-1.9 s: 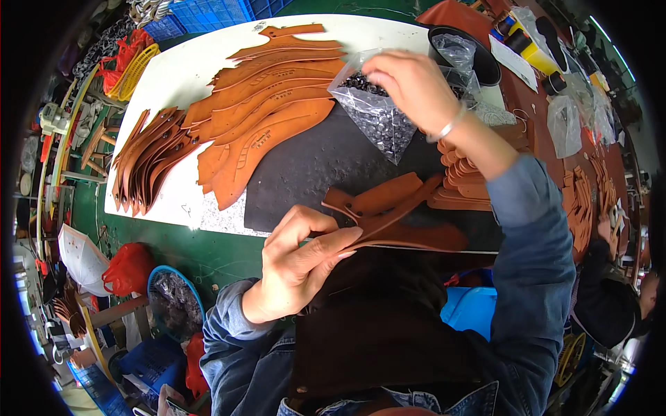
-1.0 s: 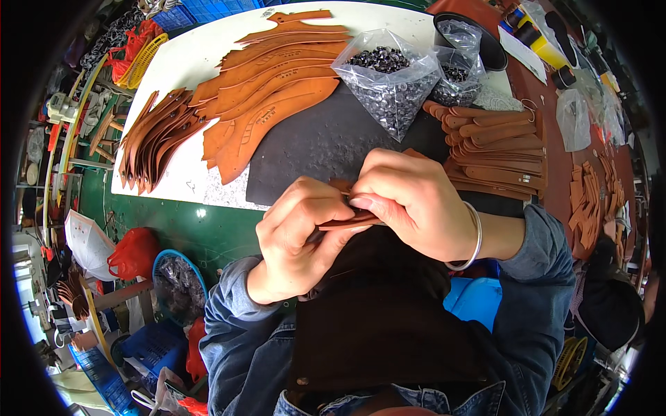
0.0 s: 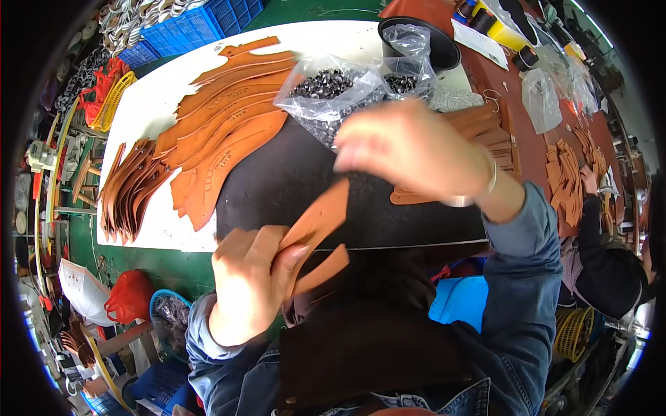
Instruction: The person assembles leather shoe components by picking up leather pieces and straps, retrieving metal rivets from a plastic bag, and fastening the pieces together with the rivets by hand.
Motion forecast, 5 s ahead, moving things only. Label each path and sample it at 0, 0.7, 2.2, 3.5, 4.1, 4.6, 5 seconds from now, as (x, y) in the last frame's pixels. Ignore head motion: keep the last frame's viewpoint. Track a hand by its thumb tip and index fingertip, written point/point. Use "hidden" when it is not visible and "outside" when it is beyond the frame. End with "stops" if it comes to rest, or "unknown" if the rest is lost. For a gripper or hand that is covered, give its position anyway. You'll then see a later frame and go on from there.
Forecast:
brown leather shoe upper with strap: (310, 234) (310, 233) (294, 256) (236, 264) (235, 267) (205, 268) (81, 175)
left hand: (309, 248)/(286, 241) (308, 235)/(299, 229) (306, 247)/(294, 240) (333, 268)/(319, 258) (332, 273)/(312, 264) (307, 278)/(290, 270) (110, 130)/(105, 129)
right hand: (349, 157)/(352, 144) (366, 144)/(367, 140) (341, 78)/(335, 75) (321, 233)/(327, 233) (332, 277)/(335, 257) (307, 282)/(303, 260) (322, 231)/(289, 174)

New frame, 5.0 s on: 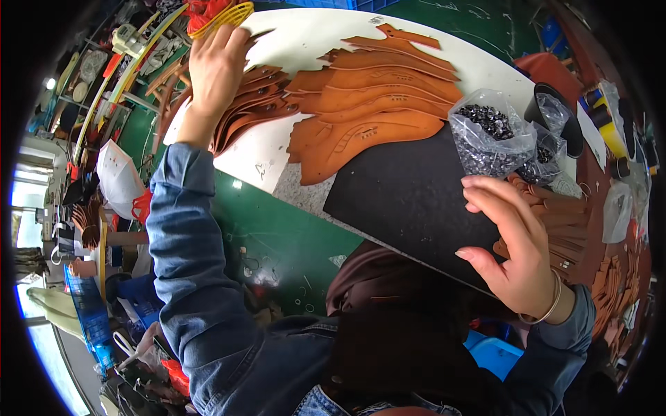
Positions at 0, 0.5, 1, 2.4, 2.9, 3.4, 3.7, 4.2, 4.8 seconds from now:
brown leather shoe upper: (399, 46) (395, 46) (484, 23) (462, 243) (463, 247) (468, 248) (475, 250) (446, 249) (462, 256)
brown leather strap: hidden hidden (562, 199) (521, 287) (467, 240) (475, 242) (475, 252) (475, 245) (479, 244)
small metal rivet: hidden hidden hidden hidden hidden hidden (515, 174) (453, 249) hidden
left hand: (249, 40)/(244, 37) (365, 37)/(353, 32) outside (387, 256)/(413, 244) (389, 254)/(415, 242) (392, 260)/(416, 254) (409, 249)/(412, 243) (424, 250)/(436, 235) (430, 264)/(429, 253)
right hand: (463, 250)/(469, 192) (528, 223)/(535, 187) (568, 204)/(570, 196) (530, 276)/(530, 270) (518, 155)/(521, 151) (534, 138)/(532, 132) (518, 175)/(520, 178) (457, 250)/(473, 247) (498, 134)/(496, 123)

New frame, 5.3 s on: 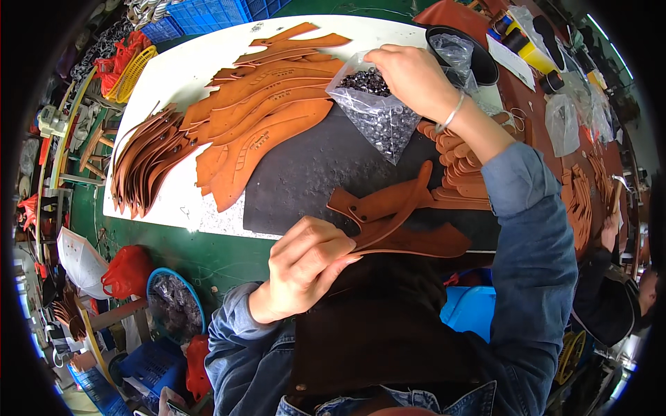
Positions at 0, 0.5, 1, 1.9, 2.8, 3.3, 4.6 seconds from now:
brown leather shoe upper: (390, 229) (361, 247) (347, 250) (347, 220) (351, 234) (350, 227) (346, 243)
brown leather strap: (401, 213) (363, 243) (349, 248) (343, 215) hidden hidden hidden
left hand: (358, 258)/(350, 246) (359, 249)/(348, 244) (356, 253)/(344, 244) (304, 231)/(267, 188) (347, 237)/(334, 236) (342, 233)/(332, 230) (344, 237)/(327, 229)
right hand: (379, 67)/(371, 63) (352, 233)/(355, 227) (350, 273)/(365, 242) (407, 219)/(414, 209) (438, 91)/(443, 87) (446, 80)/(438, 76) (353, 175)/(359, 174)

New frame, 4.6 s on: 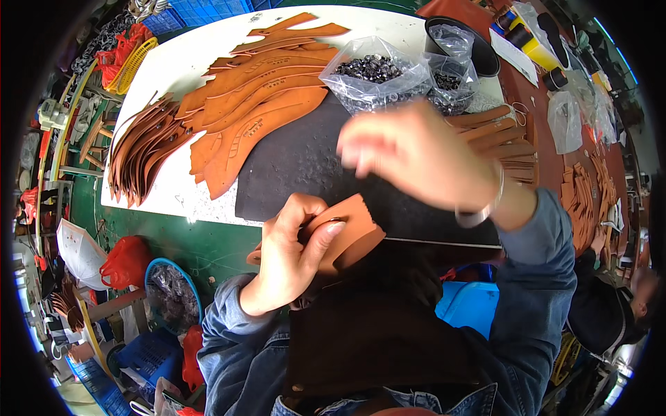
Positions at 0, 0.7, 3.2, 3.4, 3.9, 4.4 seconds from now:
brown leather shoe upper: (341, 231) (348, 237) (69, 162) (98, 146) (138, 106) (138, 106)
left hand: (339, 225)/(322, 215) (349, 234)/(341, 227) (140, 69)/(133, 68) (136, 78)/(131, 79) (257, 46)/(239, 48) (259, 44)/(248, 35)
right hand: (350, 160)/(357, 159) (386, 59)/(377, 55) (366, 199)/(344, 129) (373, 193)/(354, 135) (444, 144)/(434, 106) (510, 109)/(510, 94)

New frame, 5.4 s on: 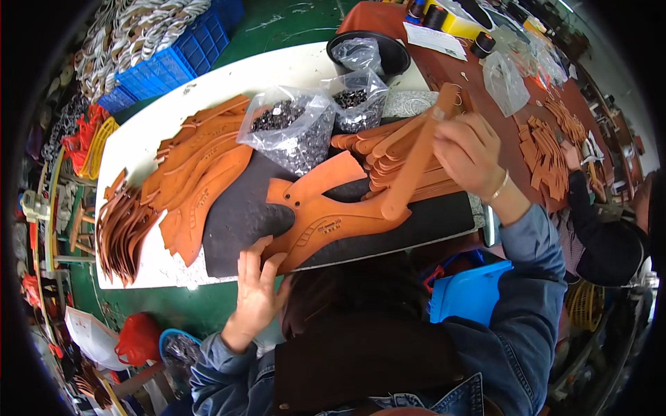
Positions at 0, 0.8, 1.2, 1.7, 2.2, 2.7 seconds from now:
brown leather shoe upper: (323, 216) (316, 219) (317, 223) (318, 229) (320, 234) (300, 245)
brown leather strap: (421, 154) (339, 238) (340, 241) (343, 244) (348, 246) (314, 236)
left hand: (280, 272)/(278, 250) (281, 276)/(286, 257) (280, 279)/(285, 261) (283, 283)/(286, 265) (289, 280)/(286, 270) (271, 265)/(275, 255)
right hand: (435, 141)/(438, 137) (336, 141)/(334, 138) (348, 87)/(347, 90) (349, 103)/(351, 100) (346, 84)/(337, 84) (323, 184)/(319, 184)

